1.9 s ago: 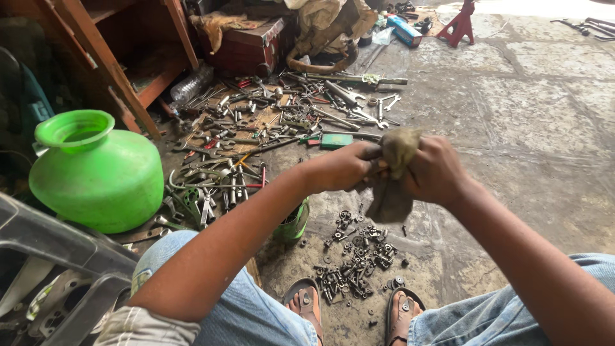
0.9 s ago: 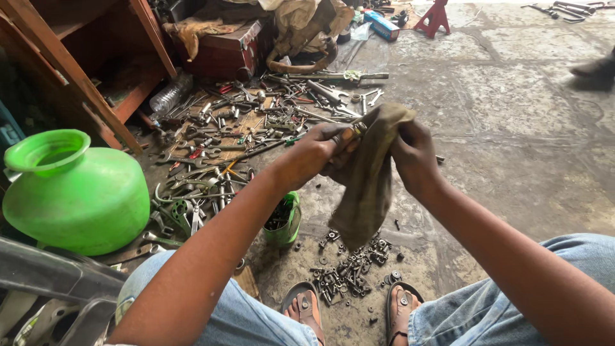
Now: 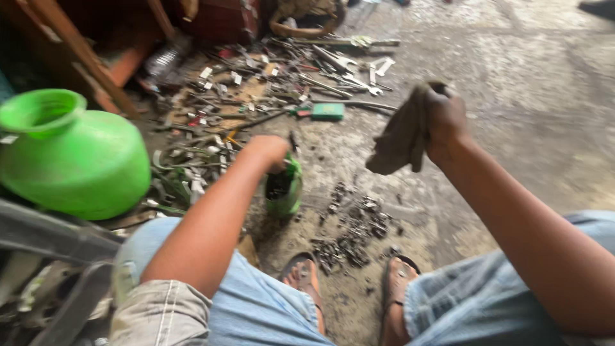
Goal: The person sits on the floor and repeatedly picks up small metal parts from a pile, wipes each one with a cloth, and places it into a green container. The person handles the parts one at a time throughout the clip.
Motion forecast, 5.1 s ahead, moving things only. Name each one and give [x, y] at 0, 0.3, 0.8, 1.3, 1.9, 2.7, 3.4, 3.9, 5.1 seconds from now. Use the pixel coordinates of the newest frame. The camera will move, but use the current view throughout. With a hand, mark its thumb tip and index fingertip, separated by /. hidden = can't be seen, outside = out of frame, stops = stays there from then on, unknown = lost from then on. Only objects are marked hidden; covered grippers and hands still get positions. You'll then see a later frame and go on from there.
dirty olive cloth: [404, 130] [397, 144] [402, 139] [407, 121] [431, 120] [424, 120] [424, 121] [425, 119] [390, 155]
small metal fastener: hidden hidden hidden hidden hidden [340, 200] [337, 196] [336, 198] [377, 109]
left hand: [275, 167]/[275, 160] [274, 172]/[274, 165] [272, 170]/[269, 162] [309, 176]/[309, 174] [341, 207]/[352, 194] [346, 202]/[342, 202] [344, 196]/[346, 196] [342, 201]/[345, 199] [374, 114]/[373, 119]
right hand: [420, 91]/[415, 94] [416, 90]/[409, 92] [420, 89]/[411, 91] [443, 85]/[423, 82] [475, 89]/[456, 85] [459, 89]/[448, 87] [461, 90]/[446, 89] [462, 88]/[448, 88] [391, 113]/[381, 111]

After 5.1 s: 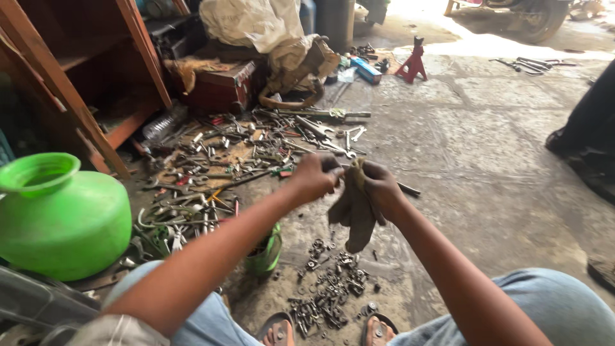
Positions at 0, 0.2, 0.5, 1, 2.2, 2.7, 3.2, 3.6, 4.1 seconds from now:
dirty olive cloth: [357, 207] [350, 220] [343, 208] [331, 216] [322, 213] [329, 206] [341, 209] [349, 217] [336, 204]
small metal fastener: [344, 168] [338, 170] [327, 172] [321, 170] [315, 167] [318, 170] [322, 174] [324, 176] hidden
left hand: [342, 173]/[341, 176] [341, 182]/[342, 184] [325, 179]/[322, 185] [322, 172]/[319, 178] [314, 166]/[313, 175] [312, 194]/[313, 180] [305, 165]/[324, 179] [328, 184]/[329, 170] [293, 178]/[305, 170]
right hand: [355, 172]/[348, 169] [351, 165]/[343, 177] [336, 182]/[327, 178] [339, 177]/[330, 174] [334, 179]/[326, 171] [332, 181]/[325, 173] [342, 167]/[331, 166] [337, 170]/[329, 174] [344, 178]/[345, 177]

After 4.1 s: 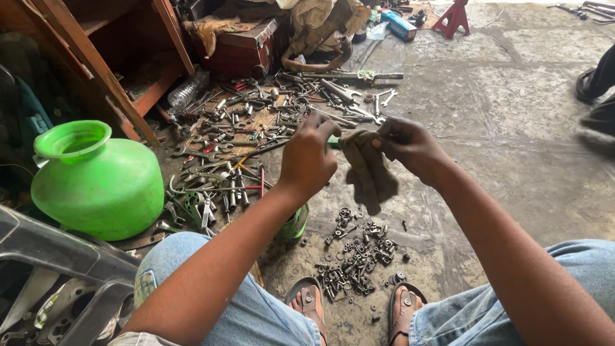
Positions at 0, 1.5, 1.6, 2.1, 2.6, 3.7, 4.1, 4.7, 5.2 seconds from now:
dirty olive cloth: [367, 171] [359, 195] [373, 196] [352, 198] [350, 195] [357, 191] [359, 195] [357, 202] [354, 203]
left hand: [323, 143]/[335, 136] [359, 144]/[356, 149] [361, 152]/[358, 156] [353, 144]/[354, 150] [346, 142]/[352, 154] unknown
right hand: [376, 144]/[377, 143] [363, 137]/[356, 145] [366, 135]/[358, 147] [360, 141]/[355, 147] [359, 146]/[353, 150] [353, 150]/[351, 158] [360, 147]/[356, 154] [358, 153]/[354, 162] [357, 155]/[351, 163]

